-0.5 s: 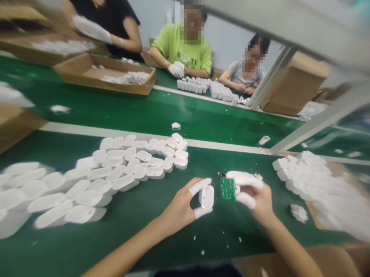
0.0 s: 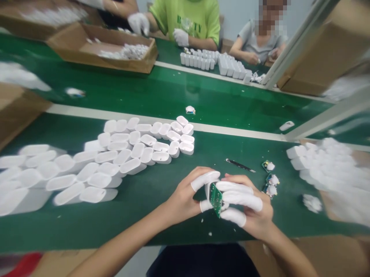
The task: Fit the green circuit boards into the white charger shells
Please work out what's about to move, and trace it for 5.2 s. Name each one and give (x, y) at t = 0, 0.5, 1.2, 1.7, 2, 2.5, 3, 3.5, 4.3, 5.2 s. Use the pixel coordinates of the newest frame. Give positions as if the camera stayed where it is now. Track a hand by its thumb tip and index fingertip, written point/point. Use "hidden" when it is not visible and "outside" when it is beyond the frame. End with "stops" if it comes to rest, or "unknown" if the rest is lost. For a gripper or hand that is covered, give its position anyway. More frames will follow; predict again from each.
white charger shell: (208, 193) (210, 195) (217, 200) (221, 202) (220, 202) (221, 200) (222, 200) (217, 197) (216, 191) (218, 202)
black tweezers: (240, 165) (240, 165) (240, 165) (240, 165) (240, 165) (240, 165) (240, 165) (240, 165) (275, 179) (267, 211)
left hand: (220, 199)/(223, 175) (220, 202)/(225, 177) (220, 201)/(225, 181) (225, 206)/(232, 185) (224, 207)/(230, 184) (225, 203)/(230, 182) (223, 201)/(228, 182) (222, 196)/(220, 186) (220, 197)/(216, 186) (225, 208)/(225, 198)
right hand: (220, 214)/(218, 200) (217, 210)/(217, 198) (208, 208)/(214, 176) (227, 203)/(224, 181) (219, 203)/(220, 180) (228, 200)/(221, 180) (223, 198)/(217, 181) (220, 196)/(215, 189) (257, 177)/(254, 169) (252, 208)/(249, 206)

